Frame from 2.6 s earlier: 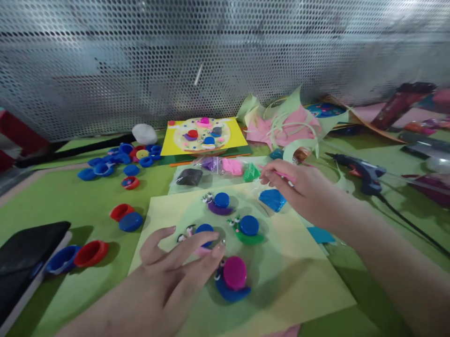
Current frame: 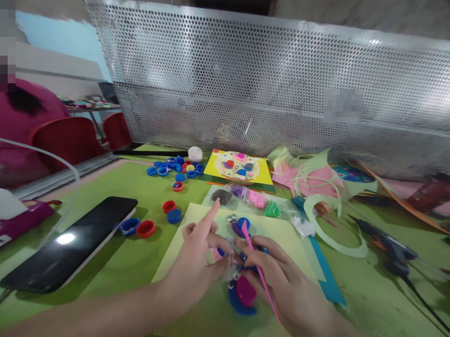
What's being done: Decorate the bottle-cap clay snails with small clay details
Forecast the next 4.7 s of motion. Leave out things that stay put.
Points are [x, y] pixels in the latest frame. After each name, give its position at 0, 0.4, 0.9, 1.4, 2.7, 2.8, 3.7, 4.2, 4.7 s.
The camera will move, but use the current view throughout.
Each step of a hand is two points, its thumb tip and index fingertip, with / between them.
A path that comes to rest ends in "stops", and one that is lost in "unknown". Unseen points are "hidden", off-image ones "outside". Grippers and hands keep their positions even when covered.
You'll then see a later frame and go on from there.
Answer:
pink clay sculpting tool: [260, 271] [267, 261] [271, 255] [264, 265] [260, 274] [259, 274] [287, 227] [289, 223] [284, 232]
clear bag of blue clay: [246, 259] [246, 253] [250, 251] [245, 260] [247, 259] [246, 259] [275, 230] [279, 225] [278, 227]
left hand: [234, 251]/[218, 205] [227, 228]/[210, 202] [227, 233]/[208, 201] [231, 249]/[222, 199] [238, 248]/[207, 199] [238, 246]/[206, 199] [231, 235]/[211, 200] [227, 233]/[210, 198] [232, 236]/[213, 200]
right hand: [252, 265]/[243, 265] [250, 261]/[243, 243] [254, 257]/[252, 249] [251, 263]/[247, 258] [256, 263]/[243, 260] [255, 262]/[242, 258] [275, 232]/[274, 224] [282, 226]/[280, 219] [272, 235]/[271, 228]

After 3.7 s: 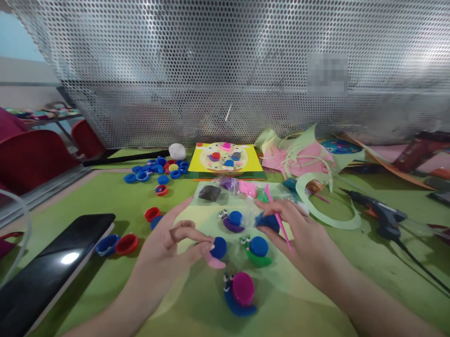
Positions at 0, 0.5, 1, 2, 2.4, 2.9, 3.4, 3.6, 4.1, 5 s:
pink clay sculpting tool: [278, 217] [281, 210] [276, 222] [287, 248] [287, 240] [274, 249] [273, 251] [273, 251] stops
clear bag of blue clay: [266, 222] [271, 214] stops
left hand: [215, 239]/[194, 201] [212, 237]/[192, 200] [217, 240]/[195, 201] [219, 246]/[193, 206] [217, 245]/[201, 217] [219, 250]/[214, 217] [212, 244]/[212, 218] [206, 234]/[209, 217] [209, 238]/[214, 225] [210, 273]/[212, 216]
right hand: [266, 224]/[264, 216] [273, 215]/[270, 208] [263, 227]/[261, 221] [267, 247]/[258, 248] [275, 235]/[260, 263] [259, 246]/[257, 280] [258, 244]/[254, 275] [258, 245]/[254, 274] [257, 246]/[256, 278] [255, 250]/[253, 281]

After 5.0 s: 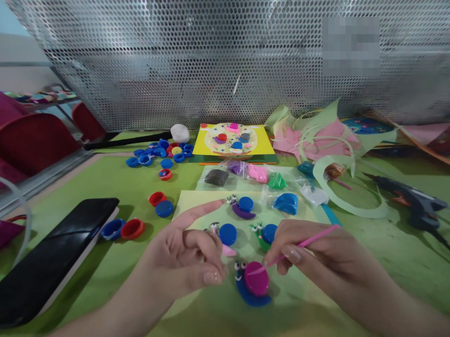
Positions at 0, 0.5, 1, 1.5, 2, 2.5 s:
pink clay sculpting tool: [295, 248] [295, 250] [288, 252] [289, 257] [288, 260] [288, 263]
left hand: [223, 270]/[221, 202] [219, 238]/[226, 216] [200, 227]/[219, 216] [221, 252]/[218, 215] [230, 281]/[227, 231] [236, 297]/[233, 236]
right hand: [276, 243]/[273, 279] [275, 244]/[276, 279] [271, 248]/[264, 278] [273, 247]/[260, 277] [273, 253]/[266, 284] [271, 256]/[266, 288]

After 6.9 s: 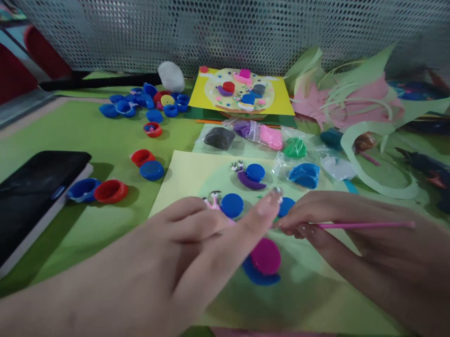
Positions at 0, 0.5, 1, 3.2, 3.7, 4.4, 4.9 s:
pink clay sculpting tool: [334, 226] [328, 215] [314, 211] [341, 129] [333, 141] [317, 150] [309, 157]
clear bag of blue clay: [303, 174] [303, 174] [303, 174] [312, 164] [318, 174] [287, 195] [285, 193]
right hand: [304, 223]/[283, 238] [300, 213]/[282, 224] [302, 209]/[288, 223] [304, 174]/[314, 169] [297, 185]/[319, 186] [282, 191]/[286, 184] [279, 192]/[277, 175]

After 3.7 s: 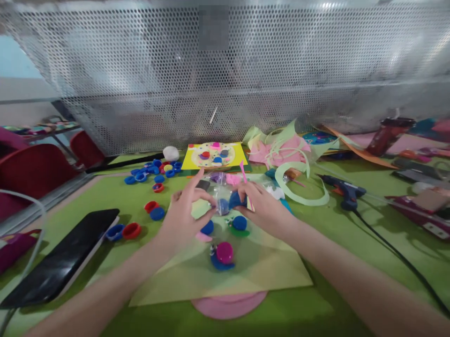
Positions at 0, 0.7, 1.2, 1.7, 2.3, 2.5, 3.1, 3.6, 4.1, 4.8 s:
pink clay sculpting tool: [245, 183] [239, 189] [238, 192] [242, 187] [239, 190] [239, 187] [242, 185] stops
clear bag of blue clay: [233, 199] [227, 213] [228, 212] [230, 205] [232, 207] [227, 207] [233, 205] [234, 203] [232, 203] [231, 205]
left hand: [213, 205]/[211, 174] [217, 216]/[207, 179] [221, 214]/[215, 184] [223, 208]/[213, 178] [223, 215]/[210, 176] [220, 214]/[204, 173] [223, 216]/[209, 176] [224, 217]/[207, 176] [220, 213]/[209, 179] [220, 214]/[207, 177]
right hand: [240, 208]/[241, 205] [231, 213]/[231, 208] [229, 213]/[228, 204] [231, 207]/[229, 196] [231, 209]/[228, 199] [229, 206]/[227, 197] [231, 205]/[228, 194] [234, 202]/[231, 191] [233, 202]/[230, 192] [233, 205]/[230, 195]

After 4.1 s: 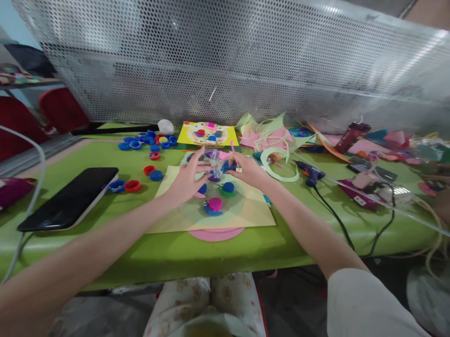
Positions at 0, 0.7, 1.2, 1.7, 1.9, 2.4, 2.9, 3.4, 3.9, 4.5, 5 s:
pink clay sculpting tool: [234, 154] [234, 155] [233, 157] [234, 156] [233, 159] [235, 157] [233, 158] [235, 159] [233, 161] [227, 162] [229, 161]
left hand: [213, 175]/[206, 148] [212, 176]/[204, 145] [213, 175]/[206, 149] [217, 171]/[211, 152] [217, 171]/[210, 149] [220, 167]/[217, 157] [219, 167]/[217, 155] [221, 164]/[219, 157] [222, 165]/[220, 158] [212, 165]/[209, 157] [212, 169]/[210, 161]
right hand: [224, 169]/[222, 162] [224, 171]/[222, 164] [224, 172]/[221, 164] [229, 173]/[232, 170] [228, 174]/[231, 171] [228, 174]/[230, 170] [222, 171]/[220, 163] [225, 169]/[224, 164] [222, 171]/[222, 167] [218, 172]/[217, 166] [220, 169]/[219, 164]

